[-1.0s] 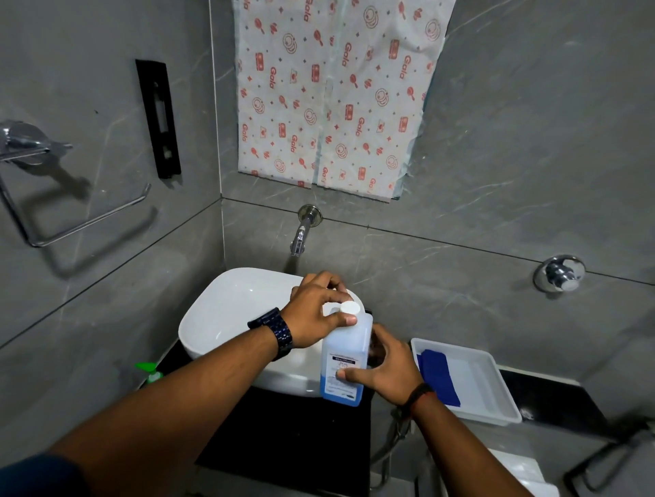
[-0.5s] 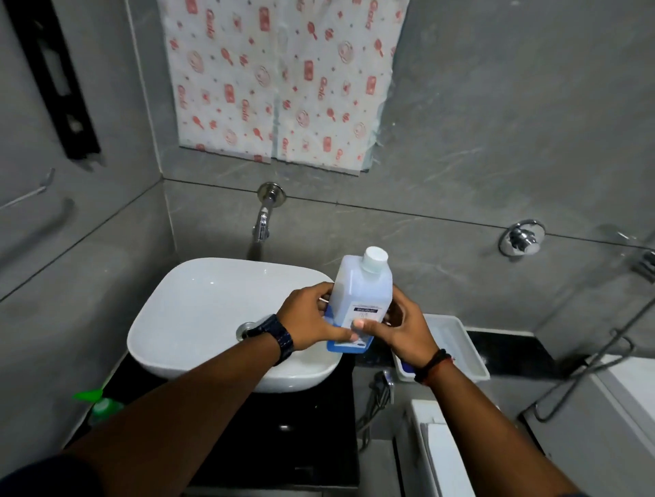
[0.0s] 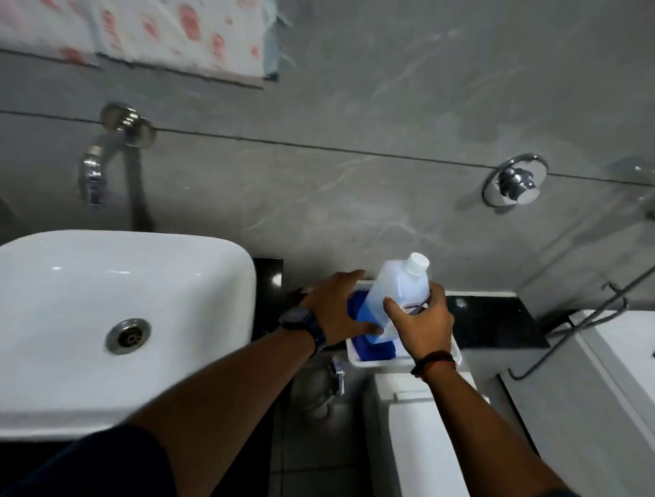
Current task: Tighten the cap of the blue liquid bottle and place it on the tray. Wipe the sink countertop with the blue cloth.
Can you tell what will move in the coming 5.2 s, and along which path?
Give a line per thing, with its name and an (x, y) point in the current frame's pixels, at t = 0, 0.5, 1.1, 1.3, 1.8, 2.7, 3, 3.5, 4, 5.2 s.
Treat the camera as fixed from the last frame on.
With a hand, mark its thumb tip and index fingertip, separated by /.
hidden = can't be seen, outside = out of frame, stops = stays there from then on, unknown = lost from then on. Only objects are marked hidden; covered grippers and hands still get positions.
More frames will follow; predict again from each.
blue liquid bottle with white cap: (394, 297) (421, 290) (417, 286) stops
blue cloth: (368, 330) (368, 330) (371, 325) (370, 325) (373, 323) outside (134, 493) outside outside outside
left hand: (383, 330)/(365, 274) (372, 319)/(358, 282) (367, 322)/(352, 284) (365, 324)/(350, 285) (349, 346)/(327, 302) outside/(21, 485) outside/(34, 466) outside/(36, 465) outside/(35, 467) outside/(103, 476)
right hand: (386, 300)/(417, 282) (412, 290)/(435, 283) (370, 313)/(388, 313) (368, 315)/(374, 315) (377, 315)/(376, 322) outside/(146, 464) outside/(142, 445) outside/(128, 459) outside/(151, 451) outside/(174, 481)

